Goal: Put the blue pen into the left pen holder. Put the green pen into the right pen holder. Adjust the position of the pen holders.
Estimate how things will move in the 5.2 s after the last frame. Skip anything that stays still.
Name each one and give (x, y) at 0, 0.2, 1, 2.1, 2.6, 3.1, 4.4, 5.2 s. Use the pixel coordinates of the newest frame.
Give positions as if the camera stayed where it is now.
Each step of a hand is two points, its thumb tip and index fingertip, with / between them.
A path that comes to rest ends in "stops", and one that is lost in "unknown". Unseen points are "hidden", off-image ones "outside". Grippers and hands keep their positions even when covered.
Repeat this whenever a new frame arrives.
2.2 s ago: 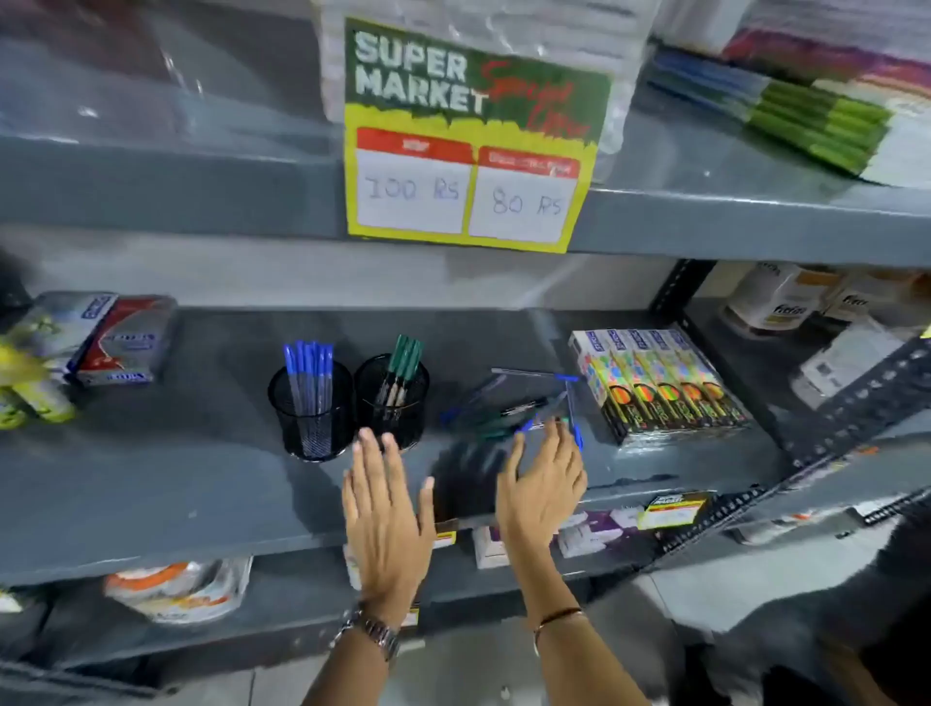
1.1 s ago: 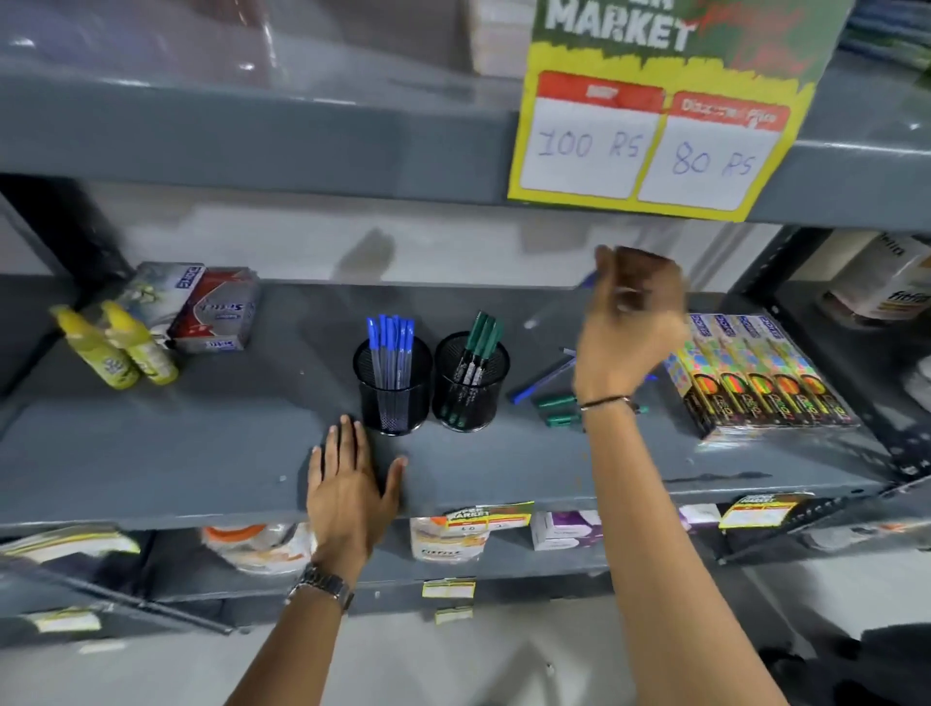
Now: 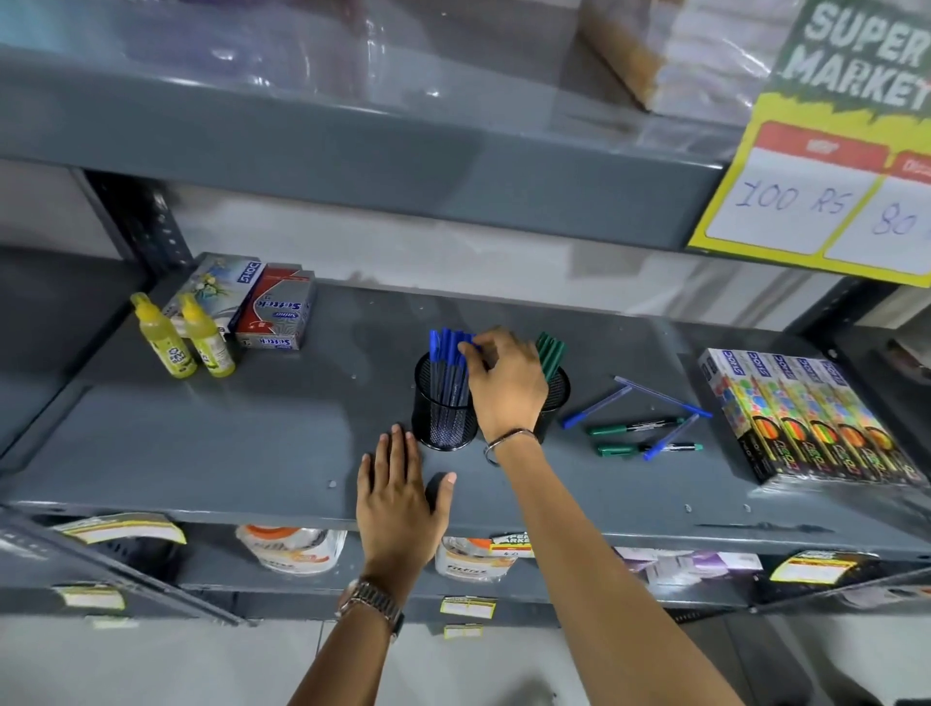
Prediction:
blue pen: (671, 437) (671, 437) (700, 444) hidden hidden hidden hidden hidden
blue pen: (663, 397) (663, 397) (663, 397) (663, 397) (663, 397) (663, 397) (663, 397) (648, 370)
right hand: (467, 339)/(474, 342) (476, 341)/(487, 332) (710, 434)/(713, 440) (462, 357)/(474, 336) (566, 427)/(567, 400) (596, 372)/(605, 374) (587, 338)/(606, 336) (664, 381)/(662, 372)

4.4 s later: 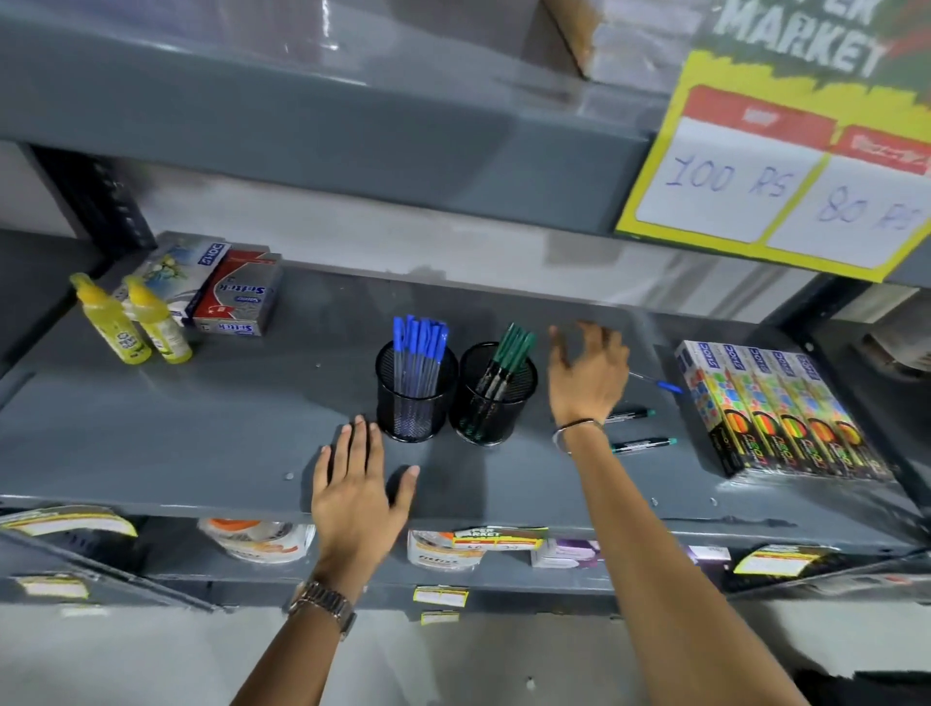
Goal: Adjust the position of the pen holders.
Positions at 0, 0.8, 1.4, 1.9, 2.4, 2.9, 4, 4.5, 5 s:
blue pen: (644, 378) (623, 362) (444, 328) hidden hidden hidden hidden hidden hidden
green pen: (634, 445) (634, 445) (634, 445) (634, 445) (629, 451) (624, 366) hidden hidden hidden
green pen: (623, 416) (623, 416) (623, 416) (623, 416) (623, 416) (623, 416) (623, 416) (622, 424) (607, 317)
right hand: (557, 328)/(577, 327) (637, 373)/(636, 364) (440, 295)/(466, 278) (434, 332)/(448, 314) (590, 458)/(577, 440) (638, 320)/(655, 315) (595, 386)/(605, 373) (569, 425)/(564, 413) (621, 250)/(628, 246)

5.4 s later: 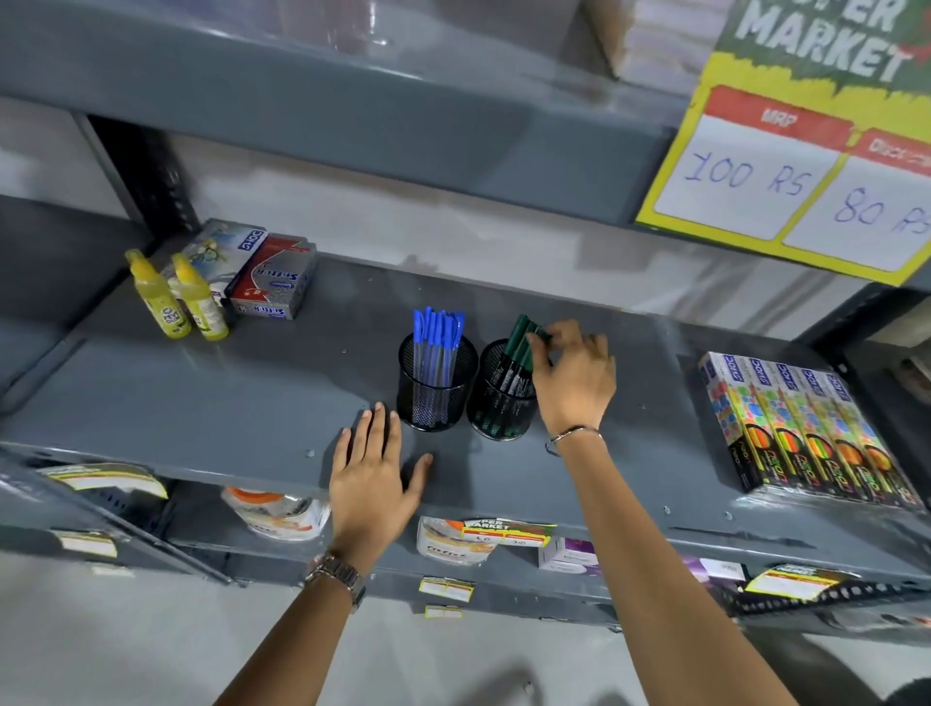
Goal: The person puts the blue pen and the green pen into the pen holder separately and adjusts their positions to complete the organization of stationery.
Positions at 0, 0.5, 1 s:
left hand: (423, 453)/(388, 423) (454, 431)/(385, 362) (448, 425)/(412, 367)
right hand: (536, 330)/(548, 334) (512, 384)/(561, 358) (487, 413)/(539, 379)

